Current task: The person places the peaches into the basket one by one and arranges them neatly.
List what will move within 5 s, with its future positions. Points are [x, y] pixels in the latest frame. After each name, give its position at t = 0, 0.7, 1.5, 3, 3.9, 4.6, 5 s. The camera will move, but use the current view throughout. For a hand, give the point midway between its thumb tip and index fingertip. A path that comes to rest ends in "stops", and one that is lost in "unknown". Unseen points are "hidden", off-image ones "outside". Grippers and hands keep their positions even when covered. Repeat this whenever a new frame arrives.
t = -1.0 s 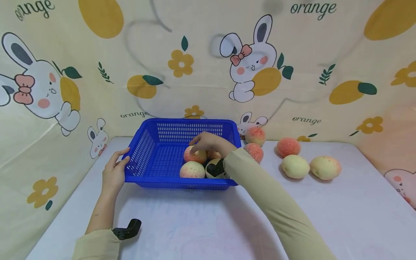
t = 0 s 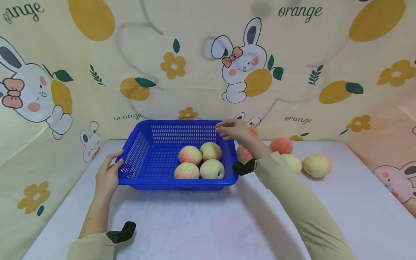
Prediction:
yellow peach with pink blush: [244, 154] [244, 154] [244, 154] [247, 155] [239, 125] [218, 118] [207, 120]
right hand: [221, 128] [239, 130] [245, 137] [250, 147] [243, 117] [223, 110] [211, 112]

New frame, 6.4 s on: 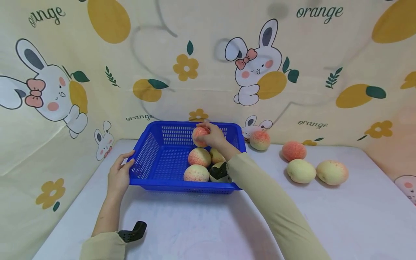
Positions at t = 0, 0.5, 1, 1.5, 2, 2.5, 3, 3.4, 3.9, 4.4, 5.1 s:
yellow peach with pink blush: [201, 136] [204, 138] [186, 149] stops
right hand: [200, 132] [205, 130] [209, 146] [212, 140] [220, 133] [235, 126] [250, 124] [258, 127] [264, 131] [264, 132] [263, 135]

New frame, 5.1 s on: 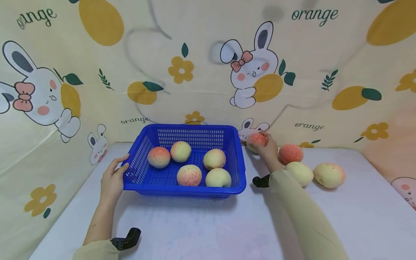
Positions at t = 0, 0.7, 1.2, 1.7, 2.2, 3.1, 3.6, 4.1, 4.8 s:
speckled pink and yellow peach: [256, 143] [253, 144] [252, 141] [251, 132] [237, 125] [210, 131] [200, 140] [197, 146] [195, 153]
right hand: [260, 137] [257, 139] [255, 136] [254, 127] [241, 118] [213, 125] [203, 136] [197, 141] [195, 150]

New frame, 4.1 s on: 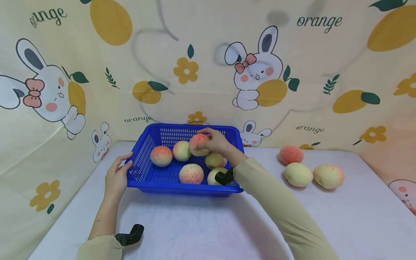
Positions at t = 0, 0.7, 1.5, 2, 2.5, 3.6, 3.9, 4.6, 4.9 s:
speckled pink and yellow peach: [200, 145] [197, 152] [199, 158] stops
right hand: [200, 140] [197, 149] [207, 146] [222, 138] [237, 133] [263, 132] [269, 133] [282, 138] [286, 142]

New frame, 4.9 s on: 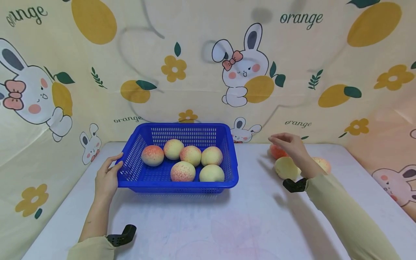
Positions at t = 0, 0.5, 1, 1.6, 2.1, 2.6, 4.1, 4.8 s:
pale yellow peach with red side: [287, 168] [287, 168] [287, 168] [284, 169] [279, 168] [269, 165] [237, 131] [220, 128]
right hand: [275, 137] [280, 143] [282, 153] [281, 161] [278, 161] [269, 157] [238, 124] [220, 121]

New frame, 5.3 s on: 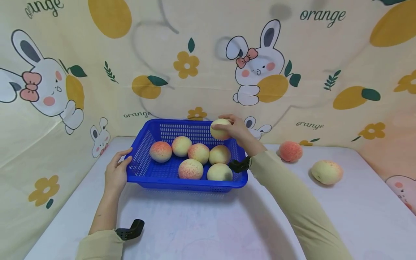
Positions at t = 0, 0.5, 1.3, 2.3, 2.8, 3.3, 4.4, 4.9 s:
pale yellow peach with red side: [221, 129] [213, 133] [209, 140] stops
right hand: [220, 122] [213, 127] [214, 134] [218, 132] [228, 127] [244, 125] [281, 134] [294, 137]

